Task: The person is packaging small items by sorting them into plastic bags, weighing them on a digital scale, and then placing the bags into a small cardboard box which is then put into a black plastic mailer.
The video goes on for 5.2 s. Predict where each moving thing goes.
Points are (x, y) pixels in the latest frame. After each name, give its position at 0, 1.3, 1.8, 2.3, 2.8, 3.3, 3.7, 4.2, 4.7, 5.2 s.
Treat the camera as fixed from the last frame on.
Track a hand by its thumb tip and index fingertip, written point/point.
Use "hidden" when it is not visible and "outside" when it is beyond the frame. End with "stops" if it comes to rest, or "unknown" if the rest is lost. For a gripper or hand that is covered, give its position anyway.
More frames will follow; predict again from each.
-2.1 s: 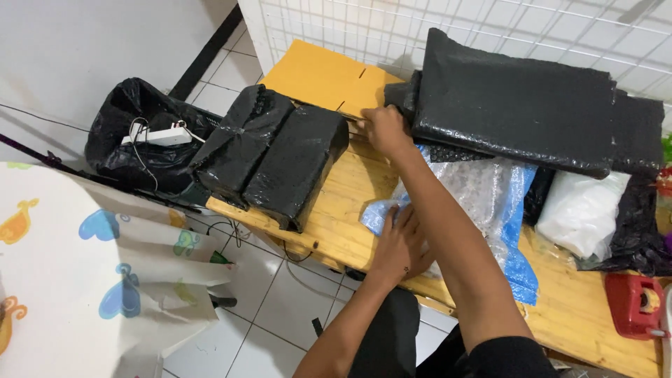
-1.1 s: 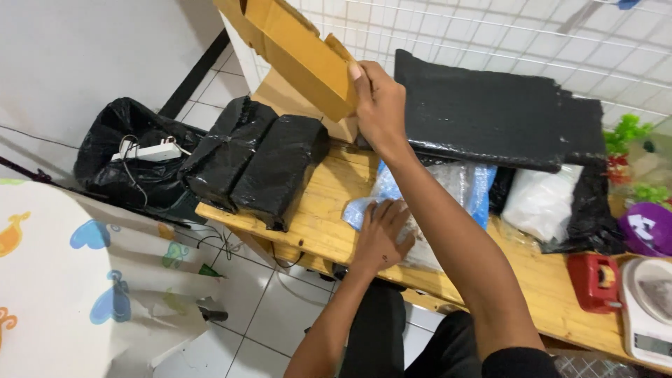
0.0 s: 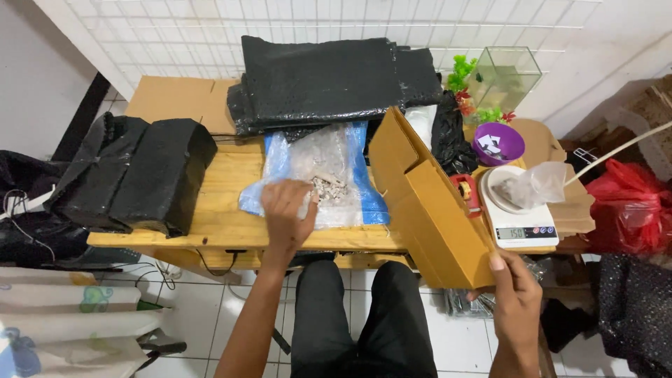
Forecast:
yellow-brown cardboard box: (430, 210) (396, 200) (392, 187) (388, 201) (391, 206) (393, 208) (391, 206) (384, 204) (384, 208) (381, 212)
left hand: (316, 198)/(314, 186) (381, 193)/(371, 170) (343, 174)/(334, 148) (354, 177)/(341, 134) (361, 174)/(361, 166) (391, 178)/(378, 148) (386, 157)/(379, 149) (382, 143)/(385, 145) (394, 164)/(396, 151) (390, 165)/(397, 160)
right hand: (496, 258)/(485, 249) (415, 195)/(411, 171) (442, 208)/(438, 174) (427, 222)/(421, 206) (423, 217)/(434, 175) (423, 219)/(424, 177) (424, 218)/(418, 177) (417, 229)/(399, 203) (403, 224)/(396, 191) (394, 227)/(385, 197)

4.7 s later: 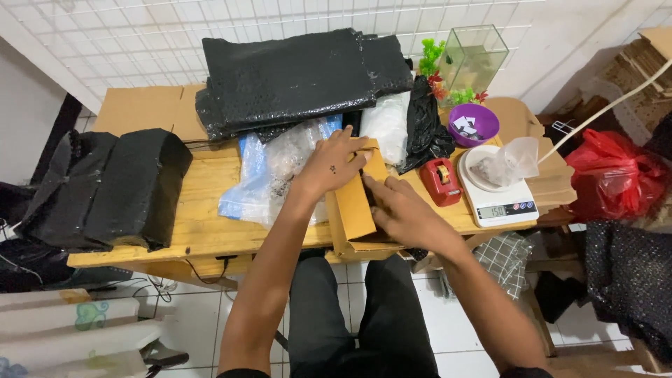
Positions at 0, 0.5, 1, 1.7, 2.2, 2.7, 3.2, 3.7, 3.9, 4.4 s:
yellow-brown cardboard box: (359, 200) (355, 204) (357, 204) (356, 198) (354, 197) (350, 194) stops
left hand: (365, 155)/(368, 141) (361, 156)/(368, 150) (353, 158)/(365, 150) (346, 155)/(360, 136) (350, 194)/(357, 188) (345, 291)/(353, 254) (352, 240)/(348, 250) (339, 232)/(336, 221) (342, 226)/(332, 202) (376, 252)/(360, 218)
right hand: (377, 214)/(369, 182) (367, 218)/(358, 188) (359, 234)/(373, 195) (362, 216)/(369, 179) (361, 217)/(373, 184) (361, 216)/(373, 186) (372, 207)/(377, 189) (380, 212)/(378, 187) (366, 206)/(368, 188) (360, 201)/(366, 195)

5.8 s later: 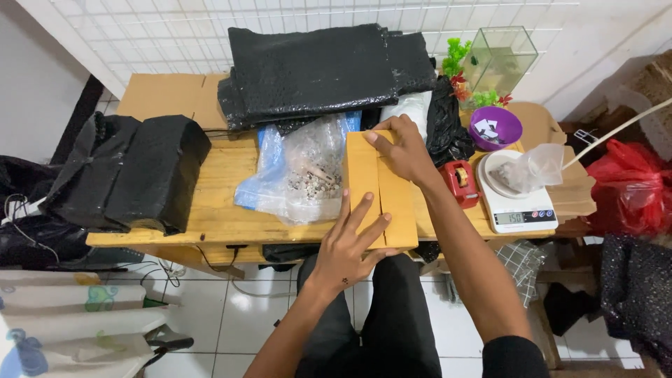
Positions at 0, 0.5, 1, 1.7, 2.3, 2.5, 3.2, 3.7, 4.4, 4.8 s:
yellow-brown cardboard box: (379, 190) (382, 205) (356, 194) (370, 195) (370, 194) (369, 196) (372, 196) (371, 203) stops
left hand: (397, 249)/(391, 215) (386, 247)/(373, 205) (344, 132)/(342, 137) (341, 126)/(338, 142) (324, 162)/(319, 159) (327, 173)/(317, 169) (362, 197)/(341, 180) (384, 280)/(372, 232) (376, 262)/(373, 232) (384, 265)/(370, 228)
right hand: (370, 133)/(374, 131) (384, 128)/(375, 129) (408, 208)/(408, 185) (395, 227)/(403, 202) (416, 189)/(413, 174) (418, 193)/(423, 170) (395, 203)/(398, 175) (383, 178)/(379, 143) (385, 171)/(381, 152) (379, 164)/(382, 145)

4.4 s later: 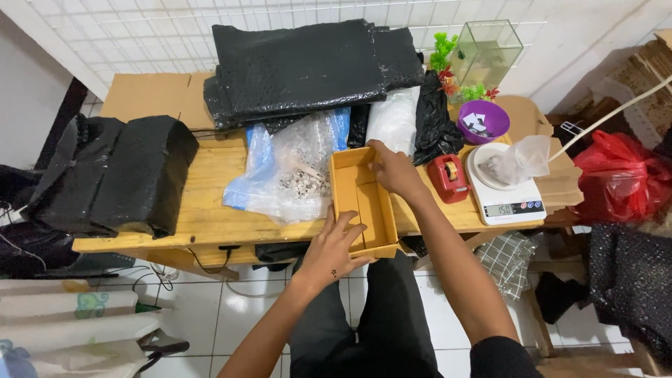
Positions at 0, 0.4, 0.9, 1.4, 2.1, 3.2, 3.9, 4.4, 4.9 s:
left hand: (369, 257)/(365, 228) (376, 260)/(361, 224) (357, 228)/(336, 200) (344, 208)/(302, 189) (345, 230)/(327, 203) (353, 210)/(325, 185) (355, 211)/(352, 186) (386, 253)/(364, 243) (382, 247)/(363, 241)
right hand: (375, 166)/(370, 147) (369, 159)/(371, 140) (393, 163)/(410, 143) (394, 166)/(407, 155) (390, 191)/(395, 179) (386, 172)/(398, 163) (385, 189)/(389, 146) (377, 167)/(373, 144) (379, 164)/(378, 146)

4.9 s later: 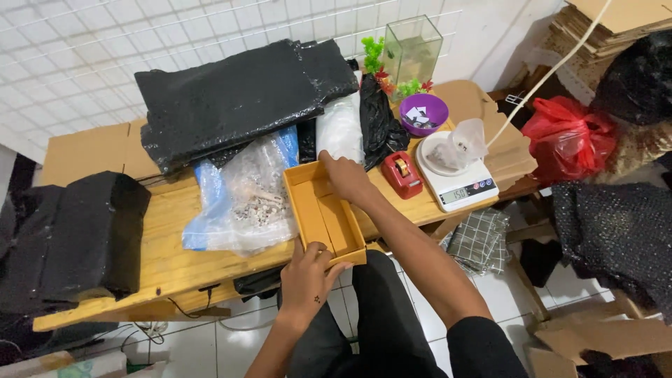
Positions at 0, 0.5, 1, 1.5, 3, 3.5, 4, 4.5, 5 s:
black plastic bag: (380, 122) (380, 122) (380, 122) (380, 122) (381, 105) (381, 100) (375, 106) (385, 96) (379, 101)
pack of white plastic bags: (340, 128) (340, 128) (340, 128) (340, 128) (354, 96) (349, 97) (347, 101) (346, 99) (351, 90)
left hand: (347, 262)/(328, 259) (351, 265)/(326, 247) (335, 263)/(313, 236) (408, 221)/(406, 193) (354, 131)/(347, 120) (357, 134)/(343, 113) (352, 129)/(343, 127) (350, 129)/(345, 133) (347, 116)/(346, 120)
right hand: (333, 178)/(328, 160) (327, 170)/(324, 152) (355, 159)/(367, 141) (490, 128)/(486, 123) (377, 132)/(379, 133) (370, 125)/(371, 122) (384, 88)/(384, 91) (417, 62)/(414, 67) (406, 86)/(407, 86)

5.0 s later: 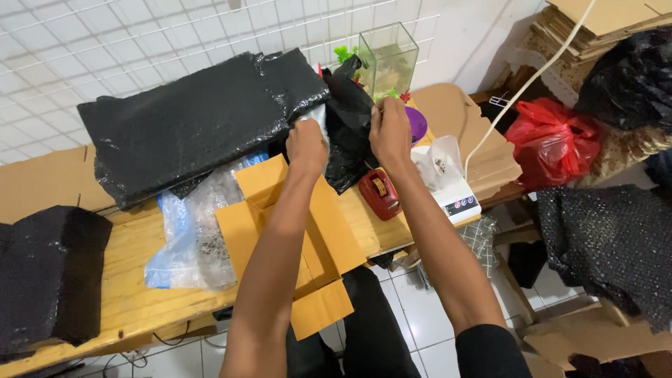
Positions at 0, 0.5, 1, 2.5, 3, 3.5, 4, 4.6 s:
black plastic bag: (349, 126) (345, 130) (344, 127) (374, 108) (364, 119) (349, 138) (342, 137) (342, 148)
stack of black bubble wrap sheets: (197, 124) (197, 124) (197, 124) (197, 124) (196, 125) (203, 117) (205, 98) (203, 106)
pack of white plastic bags: (313, 120) (309, 109) (314, 104) (324, 117) (317, 138) stops
left hand: (315, 142)/(315, 146) (306, 130)/(300, 126) (306, 121)/(301, 116) (342, 143)/(332, 139) (242, 172)/(227, 129) (190, 175)/(198, 125) (199, 145)/(195, 99) (196, 153)/(188, 102)
right hand: (376, 110)/(377, 110) (358, 124)/(365, 116) (364, 122)/(358, 118) (434, 102)/(414, 96) (434, 109)/(409, 102) (420, 119)/(397, 115) (409, 121)/(387, 119) (407, 128)/(387, 115)

